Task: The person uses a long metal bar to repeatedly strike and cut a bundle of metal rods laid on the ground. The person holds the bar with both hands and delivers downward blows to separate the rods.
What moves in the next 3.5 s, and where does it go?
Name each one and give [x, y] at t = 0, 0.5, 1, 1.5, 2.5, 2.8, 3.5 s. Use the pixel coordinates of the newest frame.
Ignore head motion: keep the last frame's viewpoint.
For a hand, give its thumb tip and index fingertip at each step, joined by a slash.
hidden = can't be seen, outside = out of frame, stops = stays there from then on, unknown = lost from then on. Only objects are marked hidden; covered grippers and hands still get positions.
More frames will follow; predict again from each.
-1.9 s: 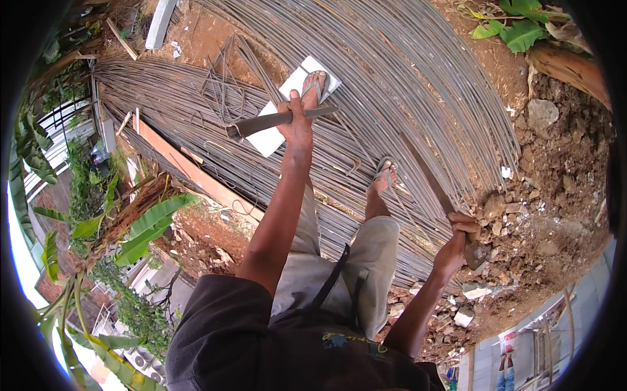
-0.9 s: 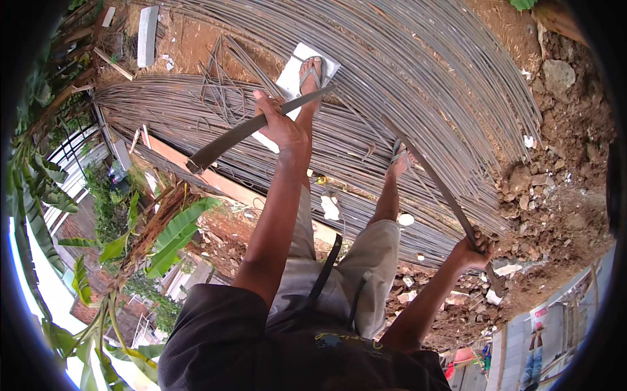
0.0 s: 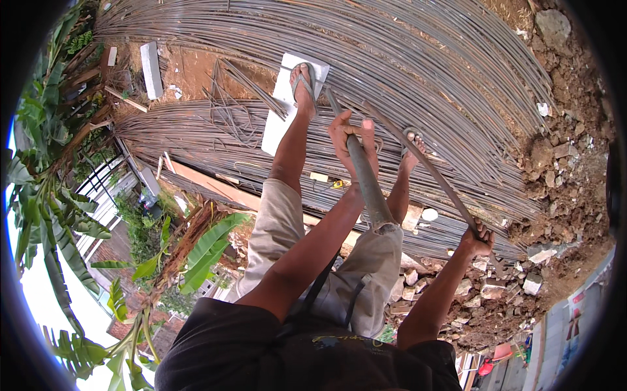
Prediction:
gray metal pipe: [357, 154] [339, 167] [334, 168] [337, 167] [329, 167] [326, 169] [323, 162]
long rusty metal bar: [441, 183] [431, 174] [434, 175] [418, 150] [405, 144] [410, 153] [403, 179]
left hand: [366, 123]/[359, 134] [357, 158]/[346, 142] [345, 153]/[337, 137] [339, 175]/[338, 185] [337, 183]/[341, 191] [339, 191]/[335, 201] [336, 159]/[336, 167]
right hand: [493, 227]/[487, 237] [484, 219]/[479, 226] [484, 219]/[479, 227] [474, 186]/[469, 188] [464, 178]/[461, 182] [469, 193]/[465, 201] [438, 245]/[446, 224]

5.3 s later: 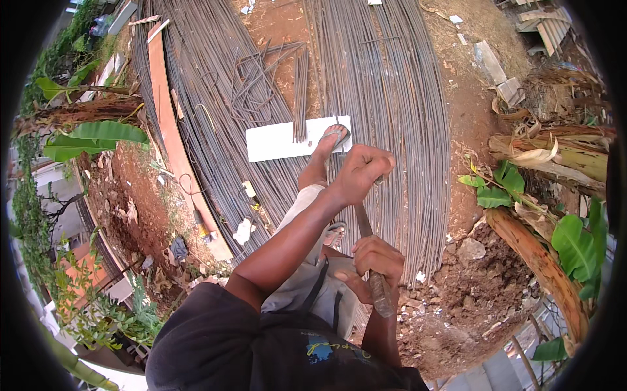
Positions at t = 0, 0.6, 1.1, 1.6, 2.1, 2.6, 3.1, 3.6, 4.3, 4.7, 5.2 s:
gray metal pipe: [364, 161] [328, 105] [326, 110] [320, 97] [320, 113] [353, 200] [402, 309] [423, 299] [427, 155] [445, 134] [422, 166]
long rusty metal bar: [364, 225] [330, 132] [342, 118] [336, 71] [341, 48] [431, 304] [397, 292] [402, 273] [399, 224] [402, 241] [396, 256]
left hand: [392, 162]/[377, 177] [352, 107]/[351, 112] [345, 66]/[346, 83] [320, 76]/[323, 103] [331, 102]/[329, 126] [358, 182]/[361, 206] [436, 348]/[425, 345] [450, 302]/[431, 313] [456, 170]/[428, 179] [461, 153]/[440, 146] [444, 174]/[438, 165]
right hand: [341, 268]/[367, 272] [319, 96]/[329, 124] [330, 72]/[334, 78] [318, 24]/[322, 35] [330, 5]/[334, 14] [438, 300]/[444, 311] [411, 304]/[417, 297] [410, 278]/[419, 269] [395, 222]/[400, 215] [399, 249]/[401, 246] [392, 265]/[395, 263]

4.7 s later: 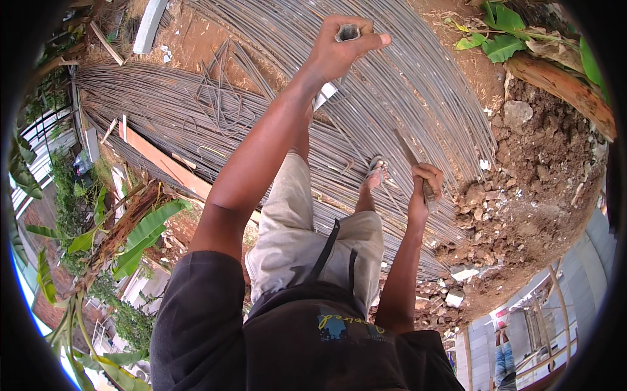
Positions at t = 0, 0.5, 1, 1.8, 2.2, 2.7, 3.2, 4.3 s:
gray metal pipe: [347, 35] [376, 76] [341, 78] [345, 87] [349, 75] [348, 76] [369, 86] [295, 100]
long rusty metal bar: [413, 163] [420, 179] [438, 125] hidden hidden hidden hidden hidden
short rebar piece: hidden hidden hidden [345, 99] [336, 99] [331, 100] stops
left hand: [385, 39]/[353, 52] [408, 66]/[393, 63] [360, 90]/[342, 82] [339, 83]/[323, 91] [354, 63]/[333, 74] [352, 83]/[331, 85] [376, 99]/[357, 99] [246, 85]/[263, 116]
right hand: [416, 172]/[414, 169] [422, 190]/[422, 188] [441, 104]/[441, 105] [339, 97]/[342, 98] [338, 103]/[338, 100] [333, 109]/[331, 106] stops

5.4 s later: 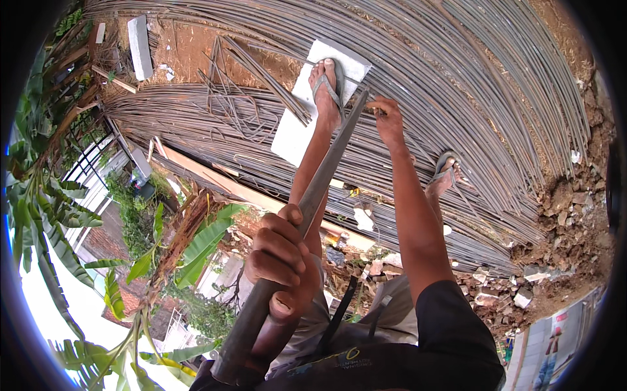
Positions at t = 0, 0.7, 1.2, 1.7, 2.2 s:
gray metal pipe: [306, 210] [394, 210] [393, 212] [387, 238] [387, 249]
long rusty metal bar: hidden hidden [498, 95] [526, 151] hidden
short rebar piece: [363, 89] [350, 81] stops
left hand: [286, 309]/[295, 284] [387, 174]/[370, 162] [402, 305]/[391, 293] [407, 288]/[392, 288] [409, 285]/[407, 260]
right hand: [377, 114]/[369, 104] [436, 101]/[450, 92] [502, 88]/[503, 90] [521, 122]/[518, 130] unknown

